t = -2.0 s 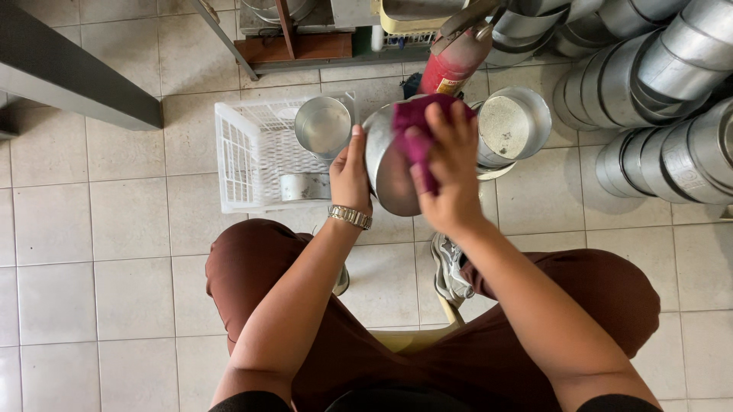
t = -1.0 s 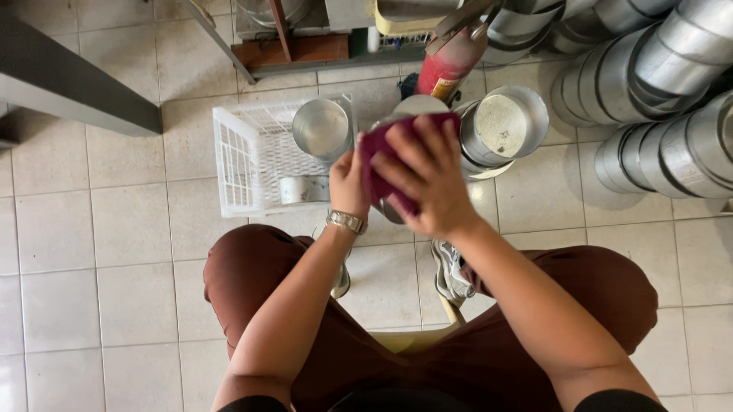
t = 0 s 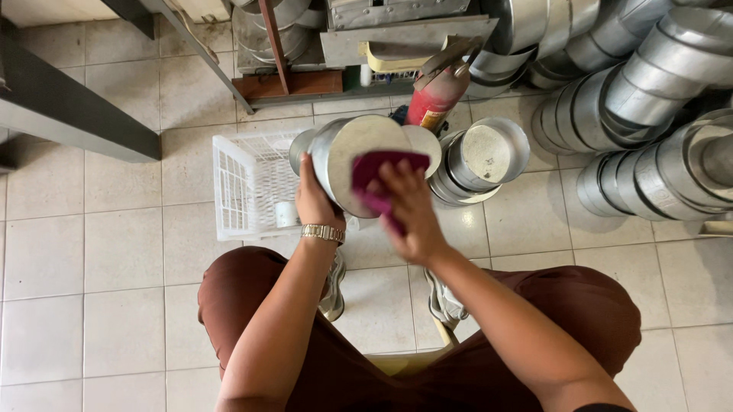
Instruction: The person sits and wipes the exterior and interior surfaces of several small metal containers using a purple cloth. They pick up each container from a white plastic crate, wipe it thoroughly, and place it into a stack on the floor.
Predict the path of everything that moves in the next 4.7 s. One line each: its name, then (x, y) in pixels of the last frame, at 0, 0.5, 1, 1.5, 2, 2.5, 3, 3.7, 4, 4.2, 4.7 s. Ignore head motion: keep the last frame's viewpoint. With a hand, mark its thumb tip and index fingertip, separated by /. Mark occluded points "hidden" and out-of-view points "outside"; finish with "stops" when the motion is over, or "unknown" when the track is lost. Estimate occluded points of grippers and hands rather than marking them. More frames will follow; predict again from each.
purple cloth: (384, 177) (411, 168) (408, 161) (386, 187) (397, 178) (431, 158) (409, 168) (401, 162) (393, 164) (378, 184) (384, 180)
round aluminum pan: (361, 165) (391, 200) (383, 190) (383, 187) (388, 191) (392, 191) (386, 194) (380, 193) (378, 194) (374, 202) (376, 202)
left hand: (315, 159)/(331, 170) (359, 176)/(371, 199) (343, 171)/(354, 210) (348, 170)/(357, 208) (357, 172)/(358, 209) (355, 173)/(358, 210) (354, 172)/(357, 209) (345, 170)/(353, 206) stops
right hand: (385, 221)/(373, 194) (424, 188)/(408, 180) (420, 188)/(402, 171) (394, 221)/(378, 207) (416, 199)/(401, 176) (423, 179)/(410, 172) (400, 202)/(394, 174) (406, 199)/(399, 174) (405, 198)/(397, 170) (391, 222)/(380, 192) (403, 214)/(389, 184)

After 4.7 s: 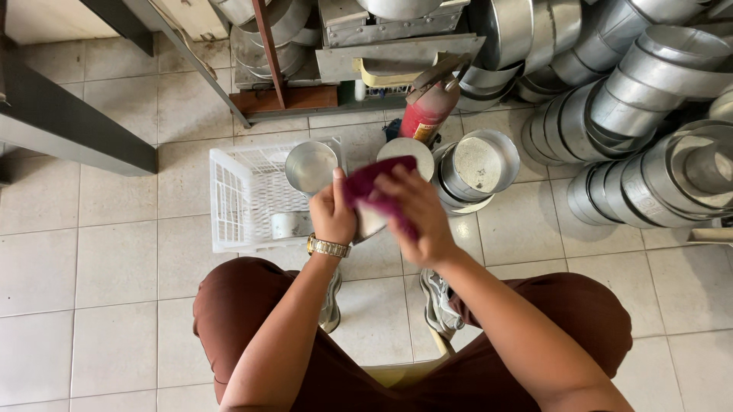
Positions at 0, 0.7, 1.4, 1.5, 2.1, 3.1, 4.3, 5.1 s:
purple cloth: (378, 189) (401, 179) (378, 189) (411, 168) (369, 197) (370, 195) (379, 188) (368, 199)
left hand: (338, 178)/(349, 214) (334, 182)/(349, 213) (341, 184)/(350, 220) (337, 183)/(347, 219) (341, 177)/(347, 212) (351, 187)/(353, 211) (350, 183)/(349, 217) (346, 183)/(349, 212)
right hand: (397, 221)/(383, 192) (401, 209)/(388, 188) (387, 224)/(377, 193) (403, 193)/(394, 190) (365, 242)/(354, 216) (376, 235)/(364, 216) (389, 220)/(375, 188) (372, 241)/(364, 204)

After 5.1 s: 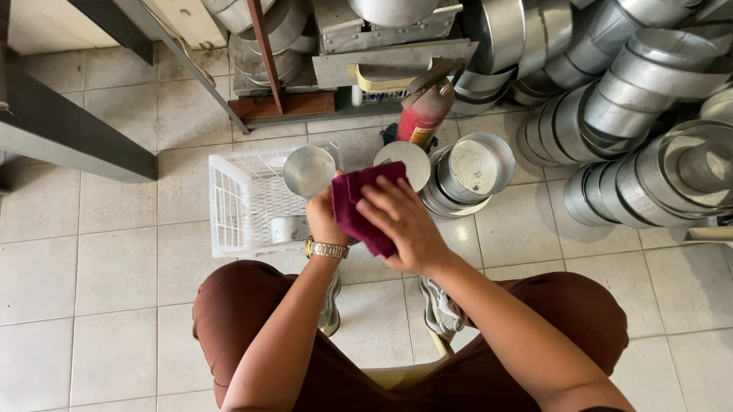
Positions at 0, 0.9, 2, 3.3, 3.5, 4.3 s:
purple cloth: (364, 203) (407, 170) (402, 172) (436, 182) (458, 178) (465, 283)
round aluminum pan: (364, 214) (375, 202) (373, 200) (372, 202) (383, 191) (400, 278)
left hand: (343, 188)/(347, 216) (340, 183)/(344, 220) (324, 178)/(345, 193) (309, 172)/(345, 186) (295, 174)/(319, 182) outside
right hand: (369, 243)/(361, 208) (396, 201)/(394, 175) (396, 214)/(388, 176) (429, 172)/(418, 178) (439, 162)/(431, 168) (470, 263)/(449, 261)

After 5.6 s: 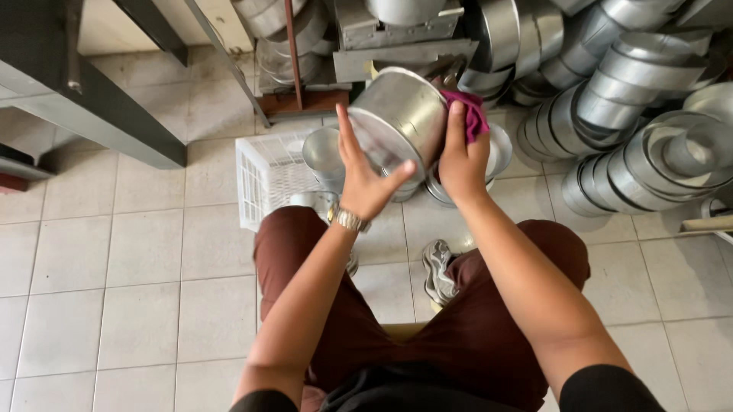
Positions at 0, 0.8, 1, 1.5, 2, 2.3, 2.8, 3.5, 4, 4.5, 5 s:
purple cloth: (467, 114) (401, 168) (412, 182) (426, 142) (409, 166) (441, 125) (413, 200) (422, 164) (415, 185) (408, 183) (433, 149)
round aluminum pan: (395, 124) (382, 160) (385, 163) (383, 162) (392, 162) (380, 150) (392, 168) (388, 166) (393, 170) (384, 161) (398, 142)
left hand: (420, 167)/(338, 108) (353, 146)/(380, 153) (350, 154)/(377, 159) (352, 171)/(373, 171) (350, 157)/(385, 159) (341, 147)/(369, 149) (367, 168)/(385, 171) (360, 160)/(380, 168) (369, 157)/(384, 165) (361, 148)/(373, 159) (406, 170)/(368, 118)
right hand: (453, 106)/(446, 107) (392, 188)/(395, 180) (396, 163)/(397, 178) (427, 142)/(429, 138) (411, 176)/(407, 182) (447, 128)/(442, 119) (419, 207)/(420, 213) (420, 172)/(414, 160) (412, 196)/(410, 198) (407, 192)/(404, 198) (421, 134)/(413, 148)

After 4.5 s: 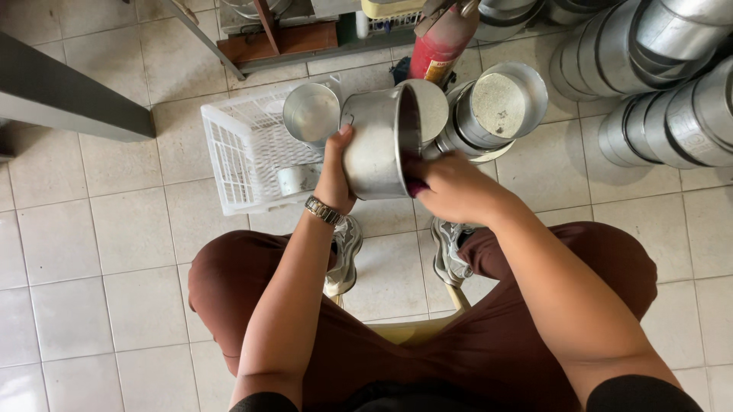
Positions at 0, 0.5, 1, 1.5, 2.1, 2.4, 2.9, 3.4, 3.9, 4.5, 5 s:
purple cloth: (413, 175) (447, 139) (484, 116) (439, 97) (372, 170) (373, 137) (388, 139) (375, 167) (402, 126) (458, 102) (398, 134)
round aluminum pan: (380, 142) (398, 131) (398, 129) (394, 150) (365, 128) (378, 147) (382, 161) (380, 153) (386, 163) (408, 151) (368, 153)
left hand: (349, 132)/(367, 136) (410, 172)/(354, 97) (333, 139)/(332, 105) (333, 129)/(359, 144) (309, 128)/(340, 138) (333, 138)/(353, 167) (342, 142)/(353, 181) (339, 145)/(349, 181) (343, 145)/(349, 182) (347, 134)/(357, 147) (321, 127)/(327, 173)
right hand: (412, 189)/(408, 194) (430, 125)/(419, 133) (464, 97)/(452, 120) (429, 135)/(420, 117) (377, 205)/(363, 169) (374, 185)/(362, 147) (408, 166)/(384, 132) (376, 202)/(364, 172) (412, 147)/(397, 124) (460, 101)/(447, 106) (407, 164)/(387, 129)

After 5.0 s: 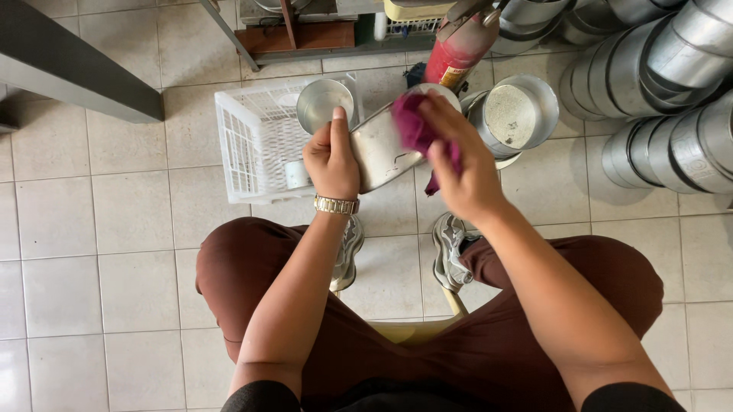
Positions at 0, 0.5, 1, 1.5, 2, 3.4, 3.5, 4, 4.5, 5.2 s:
purple cloth: (421, 132) (459, 119) (481, 107) (428, 120) (459, 129) (633, 98) (633, 98) (624, 98) (608, 100) (571, 75)
round aluminum pan: (387, 149) (406, 139) (417, 144) (394, 153) (414, 141) (436, 98) (436, 99) stops
left hand: (343, 119)/(345, 165) (339, 117)/(344, 151) (351, 120)/(362, 147) (351, 126)/(348, 165) (394, 158)/(377, 144) (416, 138)/(424, 147) (417, 138)/(424, 148) (421, 139)/(425, 150) (370, 133)/(361, 131) (330, 120)/(337, 114)
right hand: (428, 161)/(411, 126) (464, 110)/(446, 105) (490, 96)/(470, 98) (431, 150)/(419, 116) (469, 113)/(454, 113) (691, 50)/(688, 41) (690, 49)/(686, 42) (682, 52)/(676, 42) (645, 77)/(654, 51) (595, 67)/(599, 40)

